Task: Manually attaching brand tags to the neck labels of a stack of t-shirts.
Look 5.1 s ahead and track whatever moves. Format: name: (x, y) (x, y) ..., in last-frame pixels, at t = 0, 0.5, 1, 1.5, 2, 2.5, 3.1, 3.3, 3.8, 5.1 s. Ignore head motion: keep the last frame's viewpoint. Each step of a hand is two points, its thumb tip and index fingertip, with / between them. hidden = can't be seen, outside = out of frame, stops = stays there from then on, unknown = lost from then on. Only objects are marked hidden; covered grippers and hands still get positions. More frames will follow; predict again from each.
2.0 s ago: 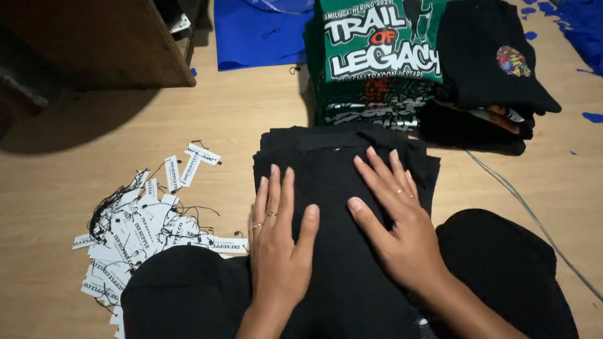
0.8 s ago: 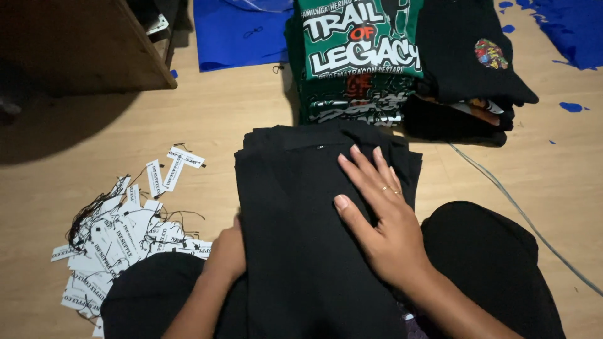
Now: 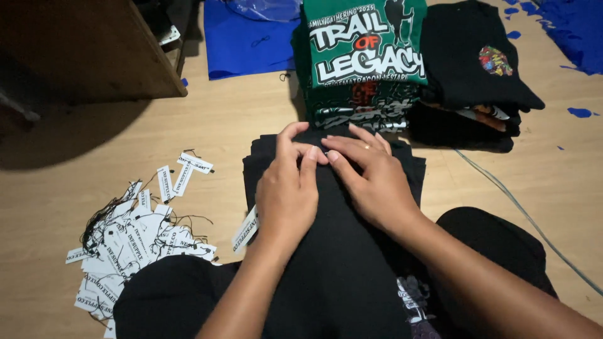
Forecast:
white brand tag with black string: (246, 229) (246, 235) (250, 234) (253, 215) (254, 226) (253, 228) (253, 227) (253, 228) (252, 228) (247, 222)
left hand: (307, 152)/(304, 126) (316, 154)/(316, 155) (317, 154)/(318, 154) (320, 149)/(316, 154) (298, 135)/(299, 137) (315, 140)/(316, 158) (314, 140)/(313, 154) (306, 142)/(303, 153) (312, 143)/(310, 153) (313, 156)/(310, 159)
right hand: (329, 156)/(321, 143) (340, 157)/(337, 151) (332, 158)/(332, 150) (339, 145)/(336, 145) (327, 155)/(326, 147) (337, 150)/(335, 147) (334, 156)/(336, 155) (339, 155)/(338, 153) (334, 156)/(334, 157) (328, 157)/(329, 148)

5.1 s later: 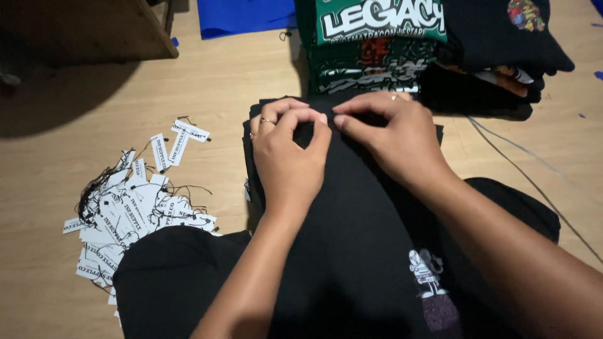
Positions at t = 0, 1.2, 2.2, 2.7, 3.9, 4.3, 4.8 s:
left hand: (320, 120)/(317, 123) (313, 112)/(315, 115) (324, 120)/(324, 119) (325, 118)/(324, 118) (323, 119)/(324, 118) (328, 119)/(329, 117) (332, 116)/(334, 116)

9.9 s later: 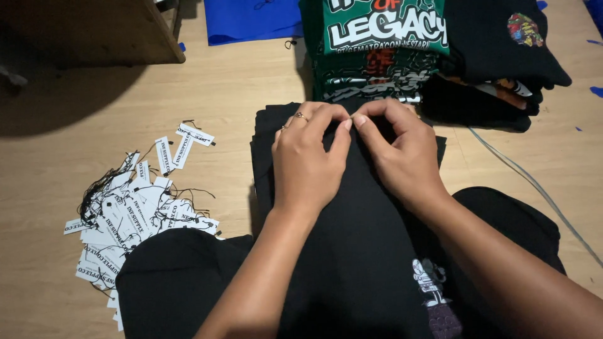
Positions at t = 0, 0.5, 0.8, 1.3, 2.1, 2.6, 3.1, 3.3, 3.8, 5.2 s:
white brand tag with black string: hidden (253, 169) (228, 141) (289, 207) (352, 165) (351, 174) (354, 174) (356, 176) (355, 171) (377, 183)
left hand: (345, 124)/(347, 119) (341, 125)/(341, 124) (333, 124)/(323, 126) (296, 162)/(294, 166) (342, 130)/(340, 126) (345, 153)/(357, 143) (372, 166)/(369, 161) (378, 164)/(371, 165) (372, 168)/(367, 161) (396, 175)/(394, 174)
right hand: (358, 116)/(355, 116) (379, 101)/(373, 100) (391, 101)/(383, 104) (386, 109)/(376, 111) (396, 135)/(392, 129) (373, 147)/(377, 146) (388, 141)/(382, 141) (391, 141)/(377, 148) (395, 128)/(381, 162) (416, 156)/(408, 163)

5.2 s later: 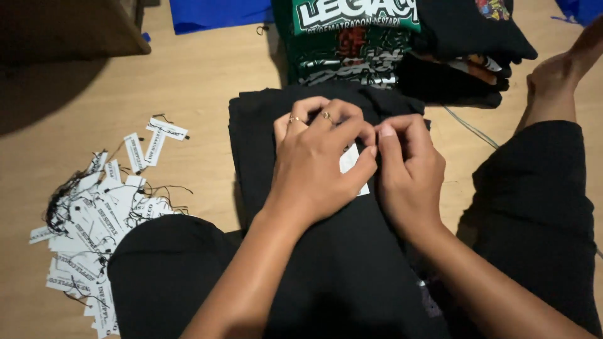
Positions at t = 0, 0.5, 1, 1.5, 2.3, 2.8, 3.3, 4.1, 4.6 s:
white brand tag with black string: (351, 160) (347, 162) (337, 163) (336, 165) (331, 161) (332, 157) (338, 156) (330, 158) (330, 151)
left hand: (368, 149)/(366, 149) (369, 149)/(368, 144) (365, 155)/(361, 156) (375, 164)/(367, 164) (372, 161)/(365, 157) (362, 153)/(347, 115) (312, 145)/(327, 133) (327, 150)/(322, 129) (277, 128)/(287, 109)
right hand: (388, 130)/(381, 139) (384, 136)/(382, 150) (369, 117)/(369, 161) (381, 111)/(378, 154) (370, 146)/(360, 146) (382, 173)/(373, 171) (366, 176)/(349, 172) (356, 161)/(362, 138) (378, 102)/(365, 85)

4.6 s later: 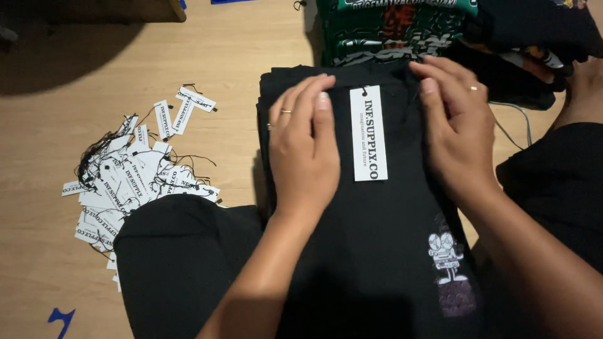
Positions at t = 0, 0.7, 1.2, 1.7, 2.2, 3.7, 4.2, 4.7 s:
white brand tag with black string: (368, 134) (368, 134) (369, 134) (383, 134) (391, 133) (374, 127) (379, 127) (375, 133)
left hand: (318, 100)/(329, 80) (269, 85)/(270, 84) (341, 110)/(362, 86) (367, 120)/(371, 96) (377, 122)/(377, 92) (371, 121)/(376, 93) (378, 122)/(377, 92) (372, 129)/(376, 96)
right hand: (428, 83)/(416, 63) (463, 51)/(450, 59) (405, 125)/(391, 105) (391, 133)/(392, 128) (396, 128)/(397, 122) (395, 123)/(396, 120) (396, 134)/(411, 134) (398, 125)/(418, 157)

